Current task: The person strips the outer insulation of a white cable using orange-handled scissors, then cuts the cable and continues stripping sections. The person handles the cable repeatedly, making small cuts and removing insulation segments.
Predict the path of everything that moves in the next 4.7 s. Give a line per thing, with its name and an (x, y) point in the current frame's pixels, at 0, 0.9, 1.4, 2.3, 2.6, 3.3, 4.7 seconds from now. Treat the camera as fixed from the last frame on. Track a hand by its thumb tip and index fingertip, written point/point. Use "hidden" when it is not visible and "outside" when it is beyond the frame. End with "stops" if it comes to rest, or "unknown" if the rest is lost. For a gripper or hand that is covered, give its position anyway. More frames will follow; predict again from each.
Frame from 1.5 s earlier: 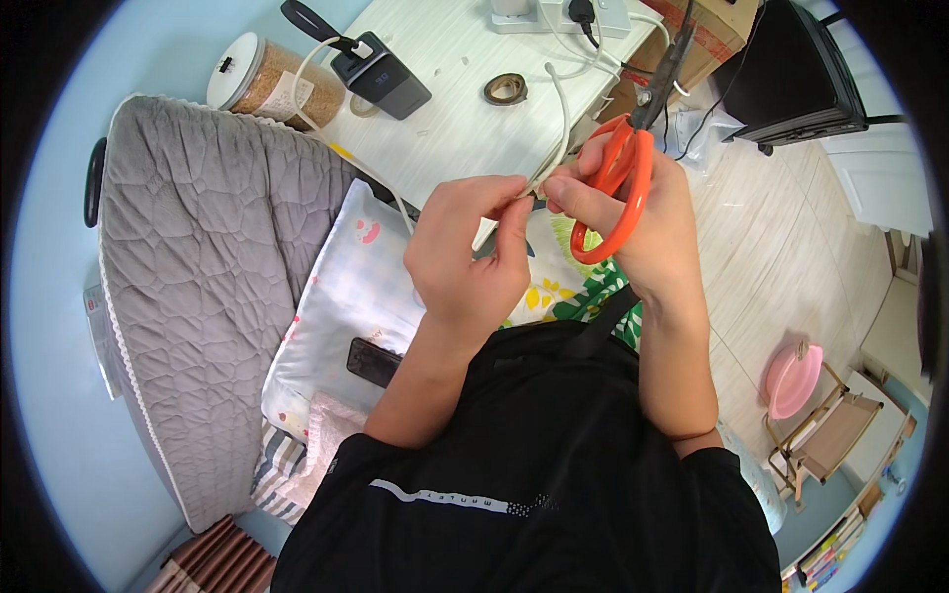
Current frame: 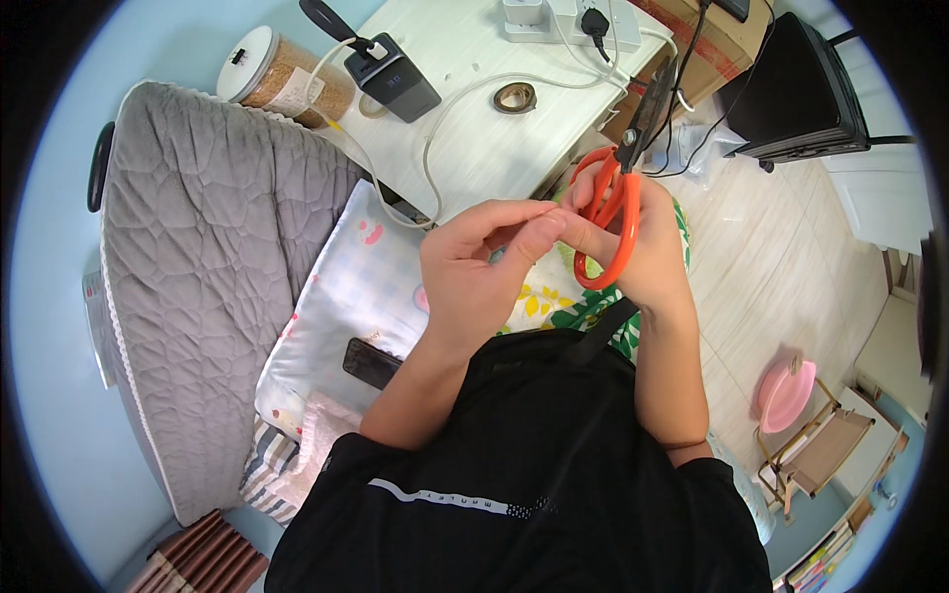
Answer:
orange-handled scissors: (626, 160) (620, 181) (602, 232) (575, 229) (578, 232) (586, 294) (593, 225)
left hand: (550, 226)/(553, 206) (496, 212)/(508, 210) (531, 177)/(532, 162) (520, 167)/(518, 154) (496, 156)/(503, 152) (520, 219)/(516, 210) (485, 21)/(478, 22)
right hand: (551, 217)/(583, 208) (560, 239)/(588, 230) (562, 288)/(592, 273) (577, 258)/(602, 255) (588, 253)/(609, 249) (570, 349)/(597, 319) (572, 258)/(601, 250)

